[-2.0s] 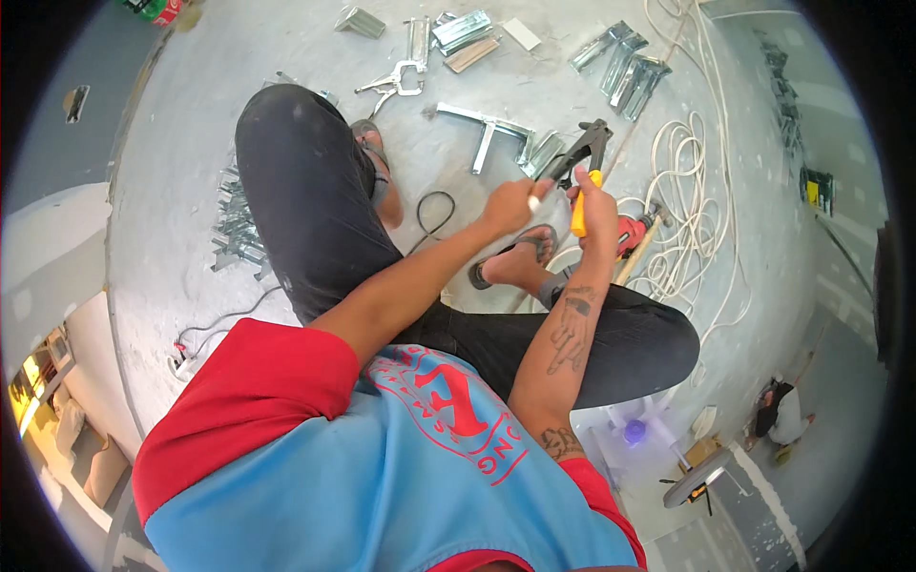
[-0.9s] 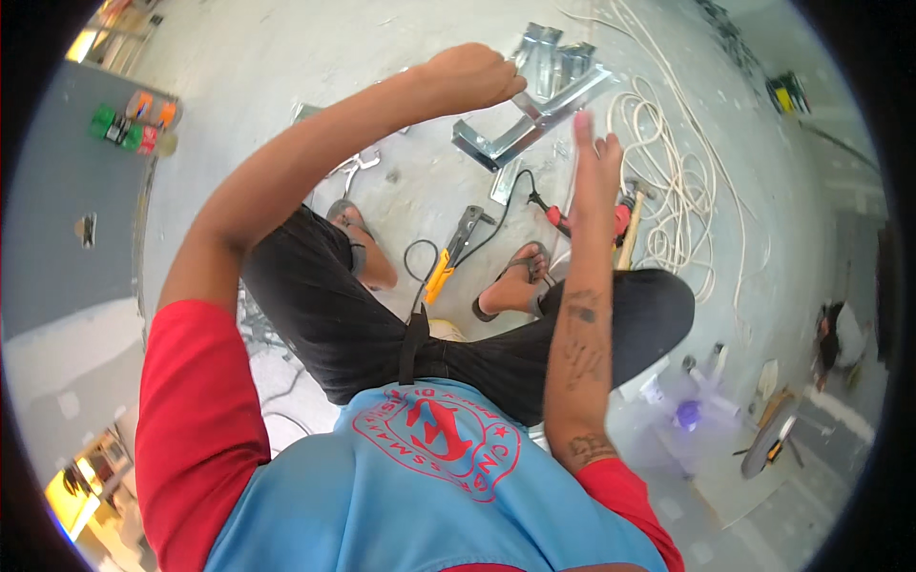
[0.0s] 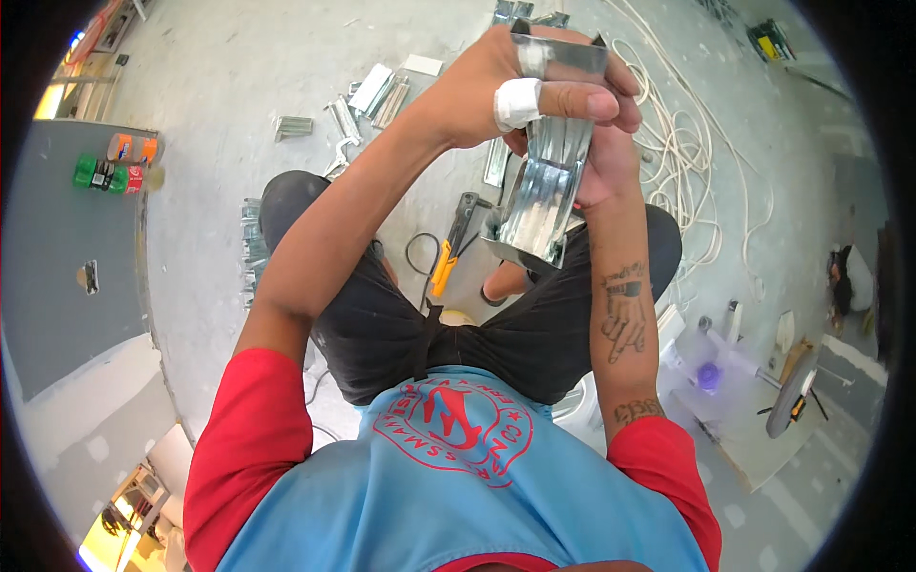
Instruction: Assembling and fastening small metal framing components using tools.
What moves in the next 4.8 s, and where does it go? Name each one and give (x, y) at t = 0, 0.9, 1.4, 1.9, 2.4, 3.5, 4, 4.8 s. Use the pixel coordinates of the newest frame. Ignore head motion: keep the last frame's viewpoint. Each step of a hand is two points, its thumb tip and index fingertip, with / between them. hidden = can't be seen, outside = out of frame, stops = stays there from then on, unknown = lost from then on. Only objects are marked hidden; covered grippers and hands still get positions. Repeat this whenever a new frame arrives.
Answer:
F-shaped metal bracket assembly: (551, 157) (508, 96) (551, 85) (238, 94) (269, 323) hidden hidden (272, 329)
left hand: (621, 113)/(622, 83) (528, 49)/(549, 23) outside (146, 117)/(193, 82) (252, 360)/(256, 336) unknown
right hand: (603, 71)/(547, 51) (599, 79)/(516, 90) (585, 98)/(513, 92) (615, 90)/(559, 87) (676, 158)/(652, 138) unknown

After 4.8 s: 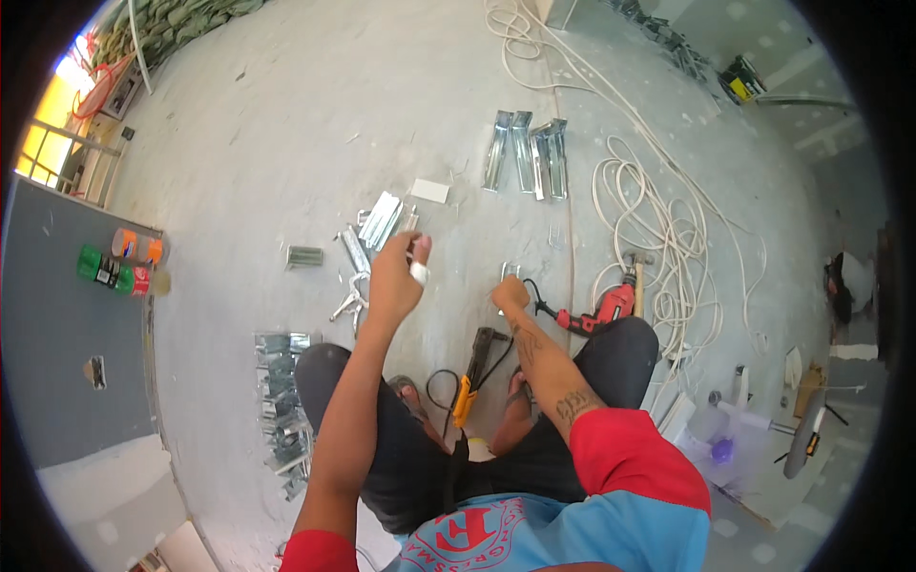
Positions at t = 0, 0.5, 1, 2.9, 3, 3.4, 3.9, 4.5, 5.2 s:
short metal channel piece: (510, 276) (429, 244) (417, 240) (470, 295) (475, 287) (498, 303) (501, 303) (557, 264) (548, 277)
long L-shaped metal channel: (540, 163) (546, 153) (528, 162) (453, 334) (453, 334) (453, 334) (453, 334) (463, 309) (488, 248)
left hand: (429, 237)/(416, 236) (446, 248)/(436, 260) (430, 246)/(429, 243) (466, 267)/(479, 261) (461, 241)/(481, 245) (487, 272)/(498, 263) (501, 284)/(498, 266) (457, 308)/(432, 295) (489, 292)/(475, 263)
right hand: (500, 282)/(506, 282) (519, 178)/(527, 183) (512, 186)/(520, 190) (469, 287)/(470, 273) (478, 280)/(480, 271) (516, 269)/(499, 266) (518, 272)/(503, 268) (576, 245)/(560, 241) (535, 266)/(545, 246)

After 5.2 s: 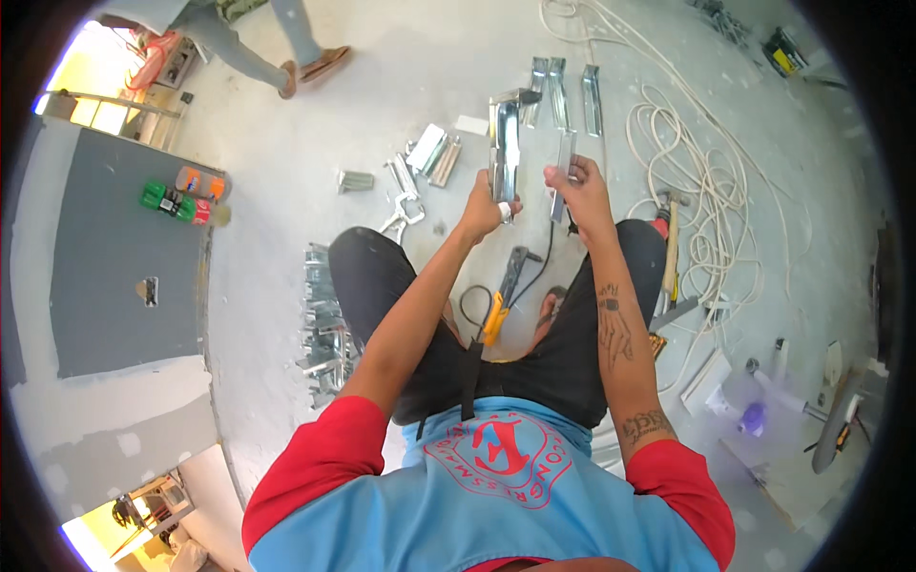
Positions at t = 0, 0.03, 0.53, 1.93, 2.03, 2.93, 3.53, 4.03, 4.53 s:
short metal channel piece: (563, 176) (559, 176) (518, 175) (503, 182) (501, 186) (513, 190) (495, 200) (496, 196) (517, 196)
long L-shaped metal channel: (505, 147) (499, 140) (475, 130) (497, 149) (496, 151) (501, 164) (485, 181) (485, 178) (509, 165)
left hand: (515, 199)/(503, 174) (512, 196)/(501, 168) (469, 158)/(495, 164) (464, 173)/(480, 198) (467, 177)/(483, 188) (477, 189)/(487, 172) (461, 168)/(481, 168) (444, 163)/(482, 167) (498, 201)/(490, 180)
right hand: (550, 166)/(563, 154) (548, 167)/(560, 153) (520, 189)/(522, 157) (508, 197)/(518, 167) (505, 200)/(513, 171) (514, 203)/(518, 176) (496, 219)/(500, 187) (500, 219)/(502, 190) (515, 203)/(519, 181)

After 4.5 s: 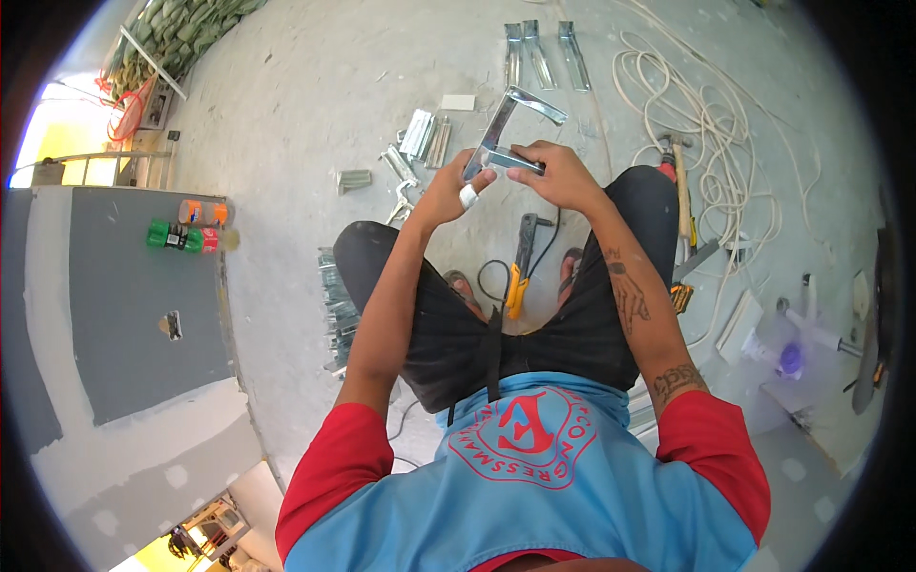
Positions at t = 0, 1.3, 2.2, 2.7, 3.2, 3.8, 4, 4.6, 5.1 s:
short metal channel piece: (514, 162) (489, 212) (488, 189) (487, 184) (464, 127) (565, 52) (553, 57) (518, 73) (497, 189)
long L-shaped metal channel: (495, 130) (518, 176) (515, 175) (510, 163) (516, 153) (562, 112) (556, 116) (539, 127) (495, 155)
left hand: (495, 170)/(484, 151) (494, 138)/(468, 125) (481, 203)/(495, 203) (498, 196)/(494, 194) (386, 73)/(414, 83) (434, 180)/(422, 180) (433, 185)/(420, 183) (400, 147)/(397, 144) (393, 147)/(401, 158)
right hand: (512, 169)/(514, 147) (529, 195)/(517, 184) (525, 205)/(501, 161) (518, 195)/(506, 157) (541, 138)/(511, 150) (587, 111)/(545, 97) unknown

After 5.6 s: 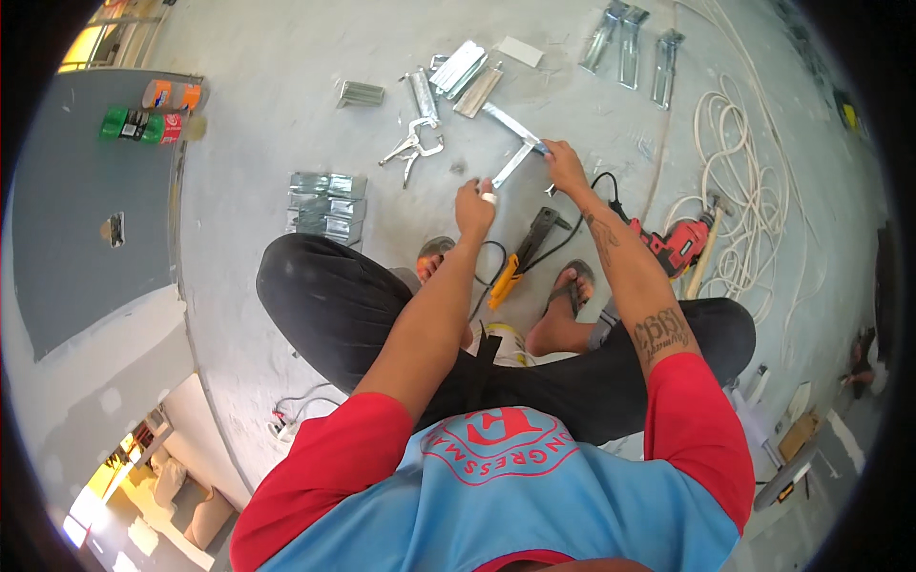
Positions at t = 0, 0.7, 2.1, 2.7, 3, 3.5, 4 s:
short metal channel piece: (510, 167) (509, 159) (527, 176) (526, 173) (525, 172) (522, 185) (522, 185)
long L-shaped metal channel: (527, 137) (525, 137) (532, 156) stops
left hand: (484, 177)/(477, 183) (499, 166)/(494, 163) (526, 184)/(514, 175) (523, 188)/(521, 181) (520, 187)/(518, 180) (499, 159)/(490, 155) (430, 148)/(405, 136)
right hand: (546, 151)/(540, 137) (542, 155)/(539, 140) (555, 160)/(558, 149) (545, 160)/(543, 152) (544, 160)/(542, 153) (599, 155)/(599, 158) (515, 250)/(548, 250)

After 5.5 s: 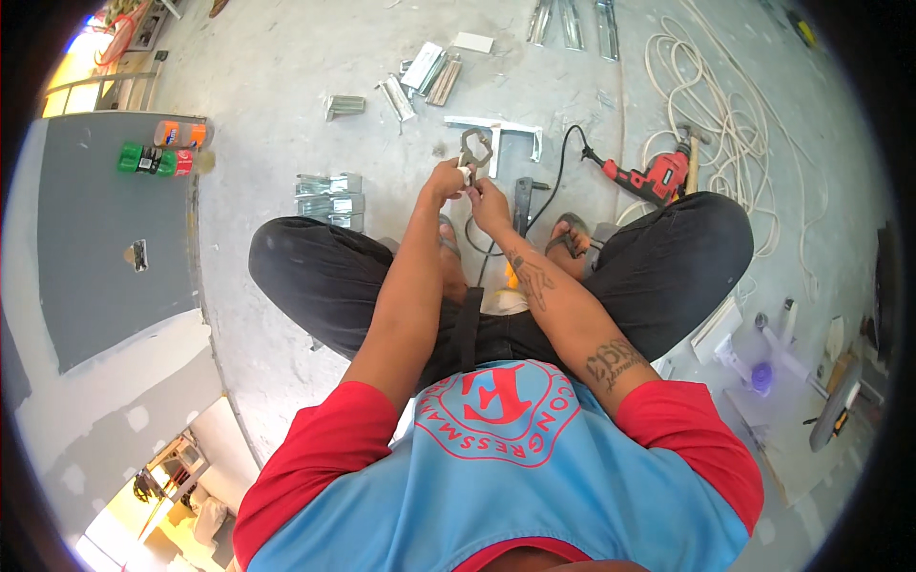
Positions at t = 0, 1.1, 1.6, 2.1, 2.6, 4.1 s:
silver locking C-clamp pliers: (472, 157) (442, 156) (461, 147) (471, 143) (477, 142) (479, 146)
right hand: (467, 185)/(473, 187) (440, 191)/(443, 180) (494, 173)/(496, 180) (494, 188)/(496, 193) (490, 156)/(505, 148) (487, 156)/(495, 152)

